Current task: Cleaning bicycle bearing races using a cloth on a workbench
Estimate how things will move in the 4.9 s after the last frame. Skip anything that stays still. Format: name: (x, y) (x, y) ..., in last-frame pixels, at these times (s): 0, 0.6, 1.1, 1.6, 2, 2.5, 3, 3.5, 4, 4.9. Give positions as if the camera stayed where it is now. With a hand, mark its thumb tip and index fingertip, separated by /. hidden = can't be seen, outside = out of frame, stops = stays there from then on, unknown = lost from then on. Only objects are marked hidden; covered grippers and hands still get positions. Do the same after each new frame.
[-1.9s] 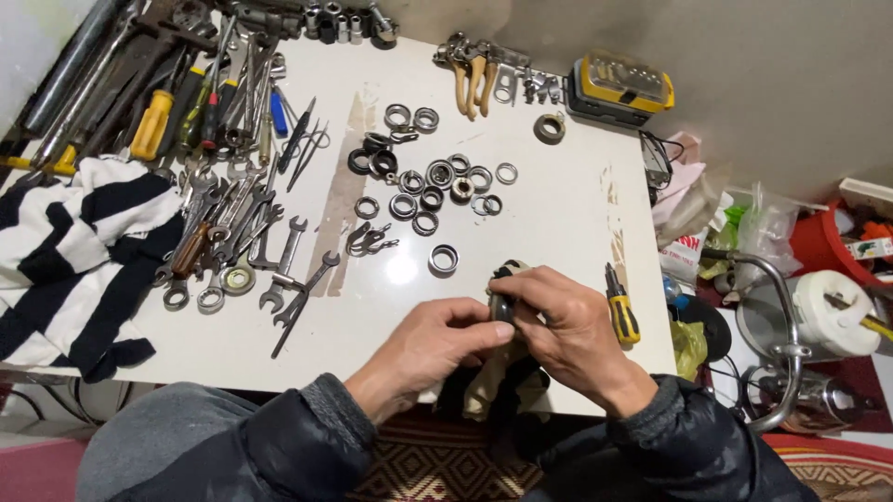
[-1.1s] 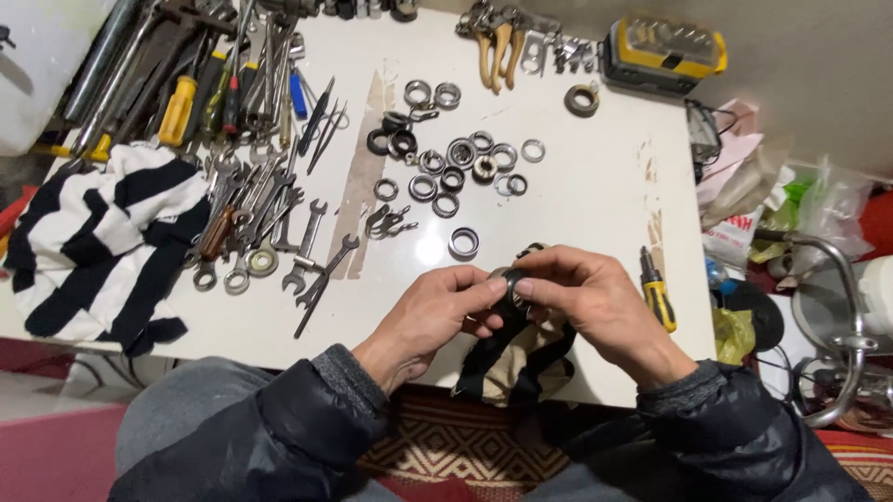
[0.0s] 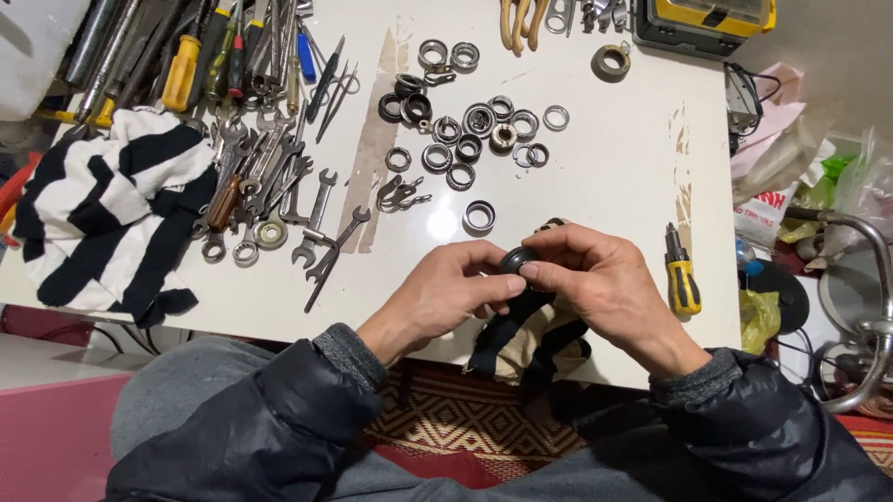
black bearing race: (519, 265) (521, 249) (523, 254) (548, 255) (530, 255) (537, 248) (538, 259) (546, 248) (529, 244) (537, 249)
black and beige striped cloth: (530, 332) (535, 317) (528, 273) (542, 271) (537, 273) (537, 273) (532, 268) (532, 262) (521, 273) (528, 278)
left hand: (520, 284)/(517, 270) (521, 274)/(521, 259) (533, 279)/(537, 272) (550, 272)/(555, 266) (531, 262)/(539, 257) (532, 266)/(536, 262) (545, 275)/(549, 254) (544, 265)/(548, 254) (527, 253)/(537, 245) (541, 276)/(545, 253)
right hand: (525, 272)/(523, 246) (556, 293)/(553, 283) (537, 280)/(536, 262) (559, 238)/(561, 238) (549, 252)/(547, 244) (555, 238)/(551, 230) (557, 228)/(526, 230) (569, 216)/(553, 209) (545, 234)/(539, 222) (549, 234)/(541, 229)

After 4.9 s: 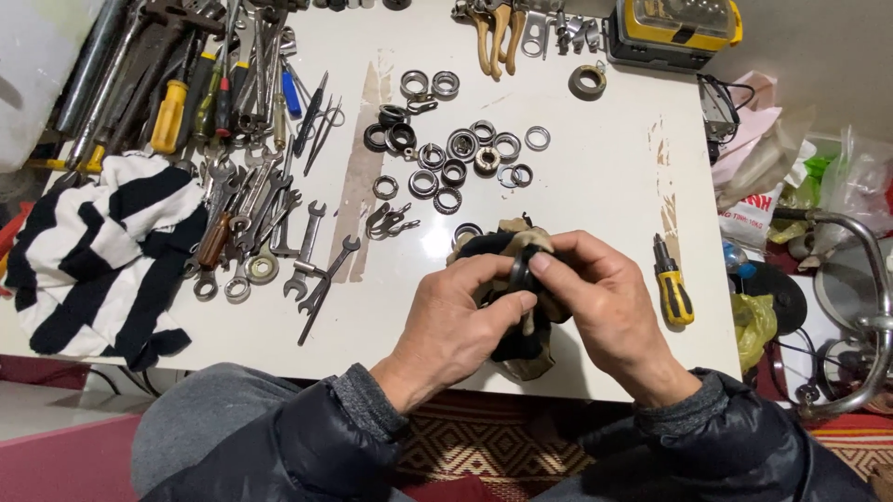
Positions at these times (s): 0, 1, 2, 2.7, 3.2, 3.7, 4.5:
black bearing race: (523, 271) (506, 283) (525, 272) (525, 283) (536, 289) (537, 301) (542, 286)
black and beige striped cloth: (516, 300) (519, 294) (527, 303) (537, 306) (534, 309) (542, 309) (544, 306)
left hand: (529, 297)/(532, 274) (495, 295)/(514, 291) (531, 287)/(535, 277) (530, 298)/(536, 284) (524, 286)/(543, 285) (536, 307)/(553, 317) (520, 281)/(544, 275)
right hand: (534, 255)/(526, 250) (515, 279)/(509, 278) (545, 251)/(522, 261) (553, 268)/(539, 264) (556, 266)/(541, 255) (539, 288)/(534, 281) (580, 235)/(563, 233)

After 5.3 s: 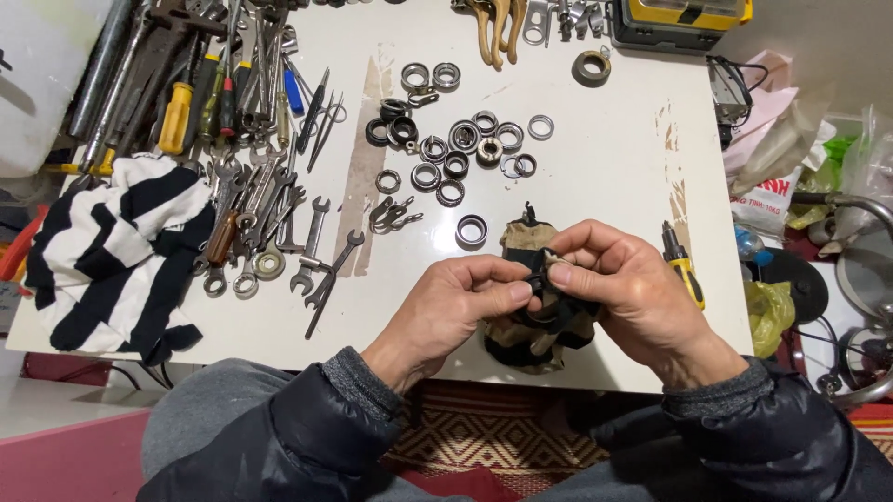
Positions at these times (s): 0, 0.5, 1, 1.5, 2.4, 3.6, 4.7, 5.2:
black bearing race: (539, 280) (533, 264) (518, 271) (524, 260) (527, 259) (514, 272) (542, 288) (529, 304)
left hand: (535, 293)/(536, 278) (520, 270)/(524, 256) (508, 278)/(520, 248) (518, 277)/(521, 256) (504, 248)/(515, 248) (530, 298)/(534, 290) (529, 285)/(531, 263) (533, 319)/(537, 307)
right hand: (552, 274)/(544, 254) (593, 224)/(586, 214) (525, 273)/(521, 257) (544, 251)/(545, 244) (587, 223)/(580, 215) (530, 271)/(521, 255) (567, 276)/(550, 249) (537, 308)/(538, 296)

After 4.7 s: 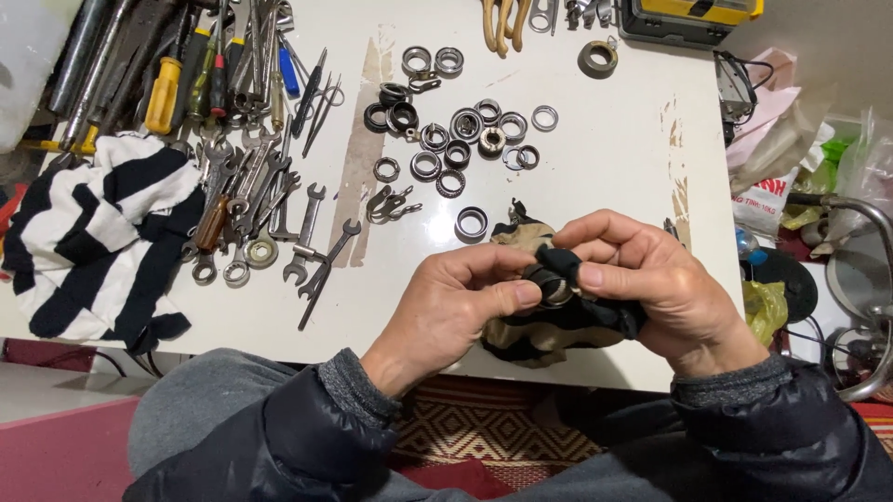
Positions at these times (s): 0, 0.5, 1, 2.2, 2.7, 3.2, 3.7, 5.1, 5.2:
black bearing race: (550, 286) (534, 302) (535, 275) (517, 257) (531, 258) (539, 263) (543, 269) (543, 257) (541, 260)
black and beige striped cloth: (551, 300) (551, 297) (553, 298) (533, 294) stops
left hand: (537, 283)/(539, 260) (538, 317)/(543, 306) (530, 288)/(529, 269) (511, 251)/(519, 248) (530, 268)/(514, 247) (541, 284)/(539, 233) (553, 296)/(554, 241) (541, 266)/(539, 227) (537, 263)/(543, 231)
right hand: (576, 275)/(558, 246) (543, 307)/(544, 294) (561, 264)/(557, 246) (544, 279)/(540, 252) (552, 278)/(562, 254) (556, 268)/(574, 252) (567, 264)/(583, 246) (559, 270)/(576, 254) (555, 279)/(570, 261)

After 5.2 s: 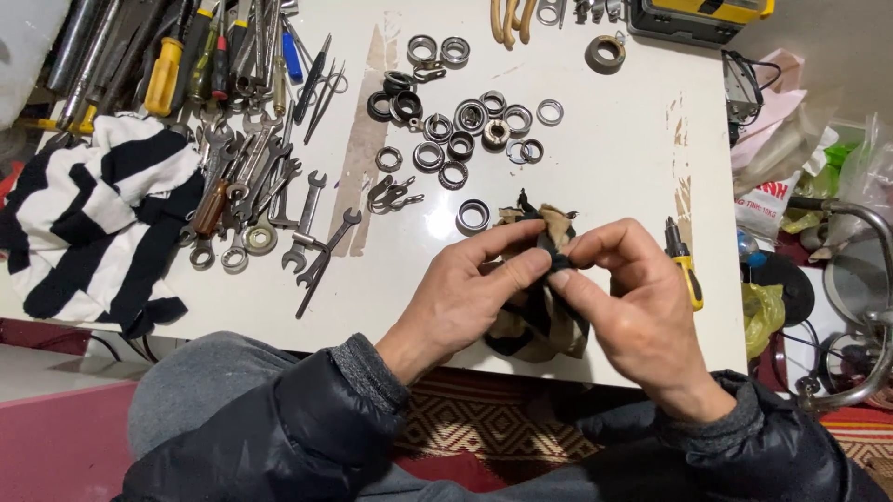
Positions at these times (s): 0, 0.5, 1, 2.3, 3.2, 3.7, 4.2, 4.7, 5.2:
black bearing race: (546, 255) (552, 272) (557, 278) (534, 256) (542, 255) (520, 231) (525, 253) (534, 263) (544, 259)
left hand: (542, 258)/(548, 226) (557, 294)/(562, 248) (563, 300)/(567, 253) (555, 288)/(545, 224) (550, 288)/(545, 228) (512, 229)/(529, 195) (513, 222)/(545, 246) (526, 241)/(551, 235) (545, 274)/(549, 235)
right hand: (559, 274)/(575, 257) (570, 267)/(585, 247) (574, 271)/(586, 254) (584, 249)/(587, 222) (564, 260)/(576, 247) (580, 249)/(591, 234) (555, 271)/(554, 250) (557, 250)/(555, 242) (553, 271)/(553, 267)

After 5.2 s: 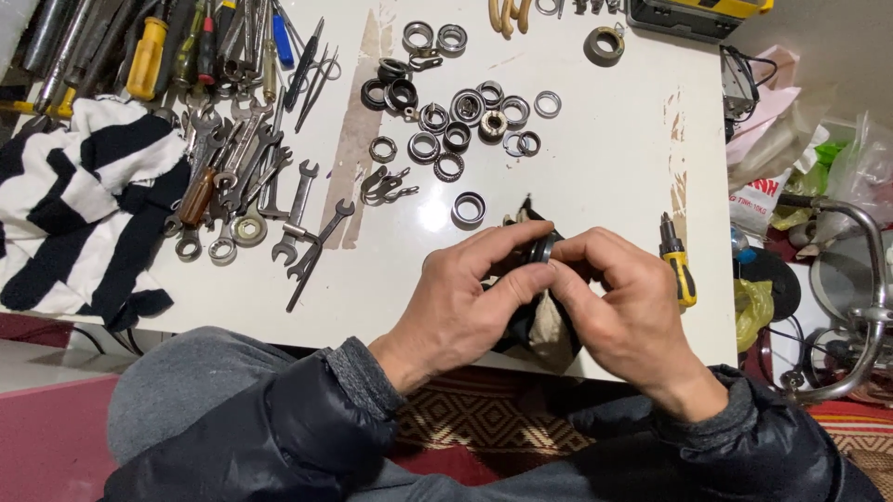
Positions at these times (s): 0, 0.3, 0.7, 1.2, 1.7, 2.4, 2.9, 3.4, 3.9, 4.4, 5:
black bearing race: (544, 254) (537, 276) (534, 257) (545, 258) (542, 267) (535, 261) (537, 269) (534, 250) (534, 279) (540, 258) (547, 252)
black and beige striped cloth: (537, 304) (532, 295) (530, 297) (540, 311) (541, 327) (535, 330) (544, 339) (523, 320) (532, 313) (543, 327) (550, 334)
left hand: (547, 269)/(551, 230) (541, 250)/(558, 264) (539, 261)/(542, 234) (556, 288)/(556, 231) (554, 294)/(560, 240) (547, 269)/(554, 249) (551, 292)/(560, 238) (540, 257)/(545, 219) (535, 246)/(553, 269) (549, 277)/(550, 228) (560, 282)/(552, 213)
right hand: (553, 266)/(553, 262) (553, 254)/(552, 246) (539, 260)/(542, 252) (549, 261)/(534, 255) (539, 276)/(530, 281) (542, 277)/(528, 277) (547, 271)/(546, 278) (545, 268)/(536, 258) (556, 255)/(540, 254) (560, 263)/(553, 255) (552, 269)/(544, 264)

